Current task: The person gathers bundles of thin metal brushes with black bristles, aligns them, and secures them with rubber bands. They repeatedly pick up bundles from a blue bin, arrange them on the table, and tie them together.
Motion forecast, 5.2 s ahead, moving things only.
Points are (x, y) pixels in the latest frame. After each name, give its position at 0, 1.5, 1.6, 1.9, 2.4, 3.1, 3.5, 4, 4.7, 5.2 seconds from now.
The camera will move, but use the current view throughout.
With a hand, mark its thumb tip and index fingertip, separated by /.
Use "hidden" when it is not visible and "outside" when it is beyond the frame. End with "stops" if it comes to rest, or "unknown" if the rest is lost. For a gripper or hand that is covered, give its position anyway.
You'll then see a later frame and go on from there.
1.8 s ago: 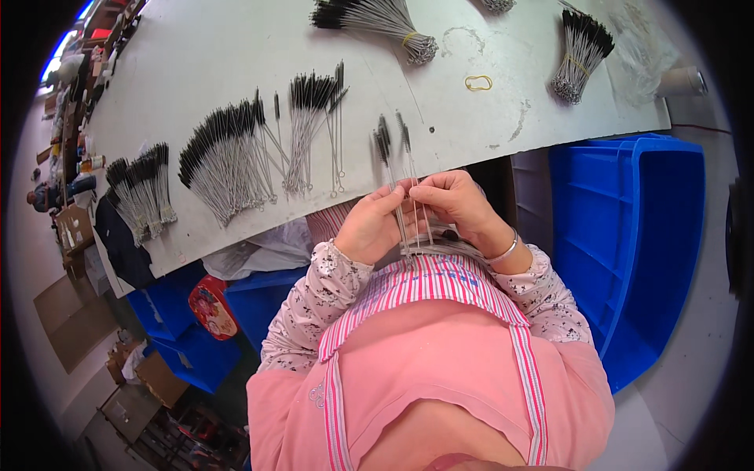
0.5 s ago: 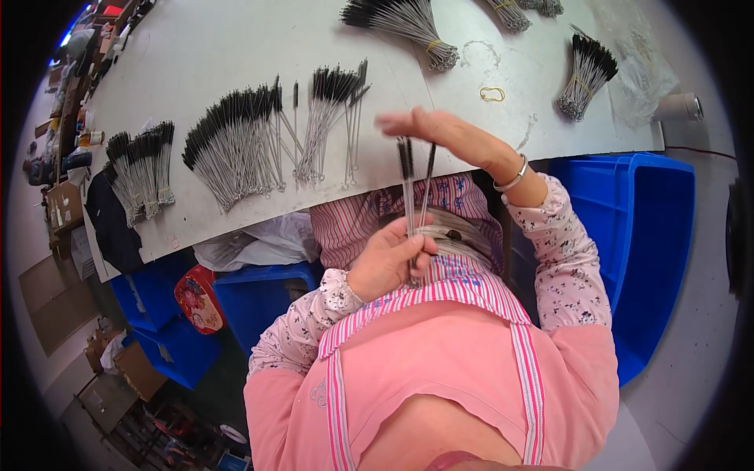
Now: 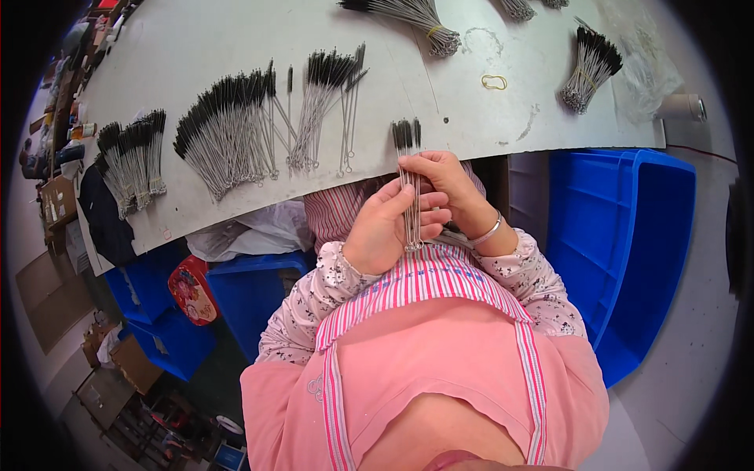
small bunch of black-bristled wire brushes: (410, 183) (413, 177) (413, 178) (416, 180) (409, 171) (400, 165) (398, 163) (400, 163) (398, 149) (392, 140)
pair of black-bristled wire brushes: hidden hidden hidden hidden hidden (446, 139) (455, 124) (458, 112) stops
left hand: (409, 185)/(425, 180) (416, 185)/(424, 184) (417, 185)/(425, 184) (413, 183)/(425, 185) (414, 181)/(420, 178) (410, 172)/(415, 169) (407, 176)/(413, 174) (407, 165)/(418, 162) (404, 155)/(408, 148) (389, 149)/(394, 143)
right hand: (405, 159)/(408, 172) (418, 161)/(420, 172) (417, 162)/(419, 172) (419, 165)/(418, 174) (416, 157)/(417, 172) (441, 122)/(453, 141) (452, 116)/(465, 134) (429, 142)/(437, 155) (453, 121)/(462, 137) (446, 129)/(455, 146)

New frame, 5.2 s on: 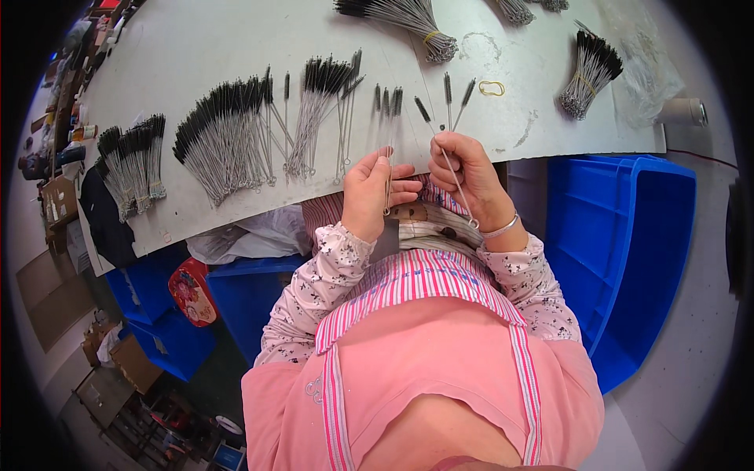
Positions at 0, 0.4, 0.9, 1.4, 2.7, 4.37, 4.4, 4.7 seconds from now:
small bunch of black-bristled wire brushes: (388, 147) (390, 148) (390, 143) (392, 133) stops
left hand: (385, 156)/(390, 150) (382, 156)/(395, 150) (375, 162)/(385, 157) (386, 171)/(407, 172) (422, 180)/(441, 182) (423, 172)/(442, 171) stops
right hand: (441, 137)/(450, 154) (405, 134)/(404, 146) (388, 134)/(391, 144) (400, 145)/(400, 158) (428, 154)/(425, 165) (429, 147)/(428, 159) (429, 147)/(428, 158) (443, 135)/(449, 153)

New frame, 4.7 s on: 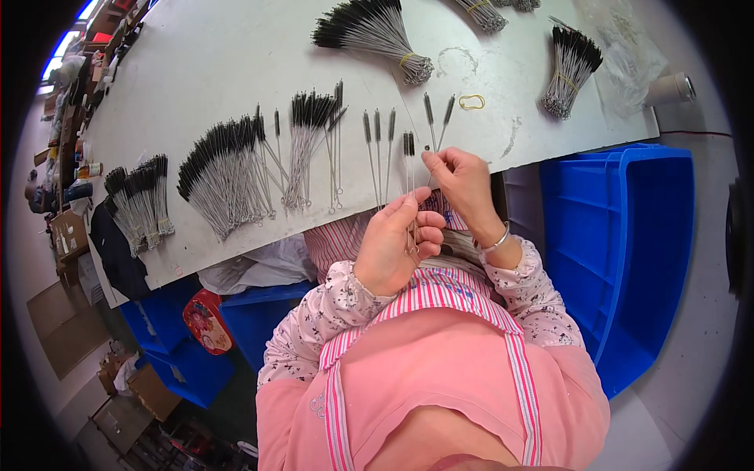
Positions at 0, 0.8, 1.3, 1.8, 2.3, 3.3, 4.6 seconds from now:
pair of black-bristled wire brushes: (437, 146) (438, 160) (424, 193) (429, 195) (420, 176) (456, 154) (442, 155)
left hand: (410, 197)/(427, 191) (408, 198)/(424, 196) (418, 202)/(433, 201) (416, 199)/(430, 198) (417, 193)/(427, 196) (420, 197)/(433, 196) (401, 214)/(410, 218)
right hand: (428, 156)/(437, 172) (438, 159)/(439, 166) (428, 175)/(429, 184) (435, 175)/(436, 184) (427, 168)/(428, 171) (458, 133)/(461, 144) (445, 146)/(455, 155)

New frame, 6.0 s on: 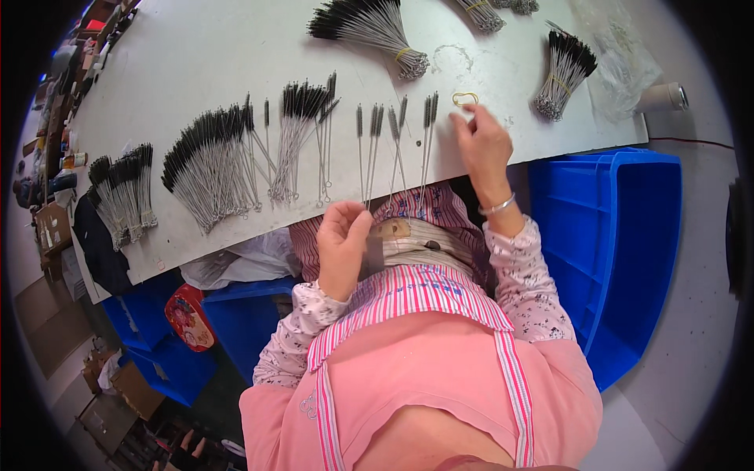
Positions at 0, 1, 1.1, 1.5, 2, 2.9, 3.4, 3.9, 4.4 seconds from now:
small bunch of black-bristled wire brushes: (379, 151) (376, 141) (370, 140) (368, 135) (357, 123) stops
pair of black-bristled wire brushes: (426, 141) (429, 146) (432, 146) (443, 135) (433, 136) stops
loose pile of black-bristled wire brushes: (295, 134) (295, 134) (295, 134) (295, 134) (295, 134) (266, 130) (267, 138) (261, 145) (256, 137)
yellow rubber band: (465, 99) (490, 92) stops
left hand: (366, 216)/(363, 209) (397, 171)/(369, 154) (392, 168)/(368, 151) (391, 160)/(368, 136) (300, 150)/(263, 136) (277, 147)/(259, 135) (269, 150)/(265, 144) (261, 159)/(243, 146) (269, 159)/(249, 146)
right hand: (454, 118)/(464, 117) (428, 154)/(443, 159) (430, 153)/(443, 158) (443, 137)/(452, 143) (351, 175)/(365, 172) (336, 150)/(346, 152) (345, 155)/(353, 157) (344, 153)/(355, 155) (302, 128)/(310, 141)

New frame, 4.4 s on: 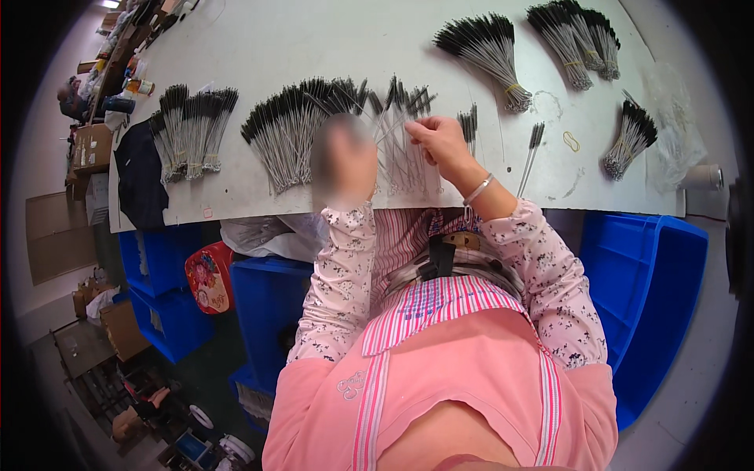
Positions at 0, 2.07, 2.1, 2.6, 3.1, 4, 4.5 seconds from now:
left hand: (365, 143)/(347, 125) (373, 150)/(351, 123) (374, 148)/(350, 123) (372, 146)/(351, 118) (389, 138)/(380, 137) (379, 140)/(376, 134) (374, 133)/(368, 137)
right hand: (409, 124)/(411, 139) (426, 152)/(440, 155) (423, 152)/(438, 155) (428, 148)/(438, 153) (425, 138)/(433, 143) (419, 139)/(427, 143) (428, 133)/(436, 140)

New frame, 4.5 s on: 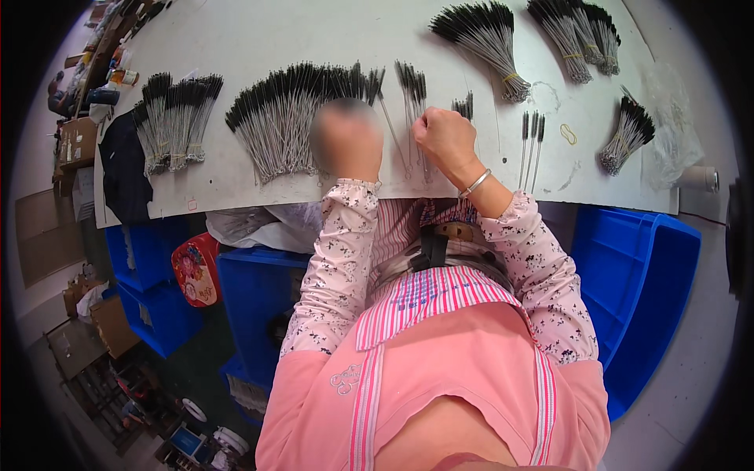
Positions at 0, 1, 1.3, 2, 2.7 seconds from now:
loose pile of black-bristled wire brushes: (353, 99) (346, 105) (355, 115) stops
single black-bristled wire brush: (390, 120) (373, 109) (395, 112) (438, 178) (468, 191)
single black-bristled wire brush: hidden (400, 97) (422, 121) (449, 177) (476, 188)
left hand: (365, 120)/(359, 123) (367, 120)/(362, 120) (400, 115)/(396, 121) (437, 162)/(441, 171) (470, 170)/(472, 181)
right hand: (422, 120)/(430, 127) (401, 86)/(404, 89) (426, 110)/(425, 117) (454, 153)/(449, 163) (480, 164)/(475, 172)

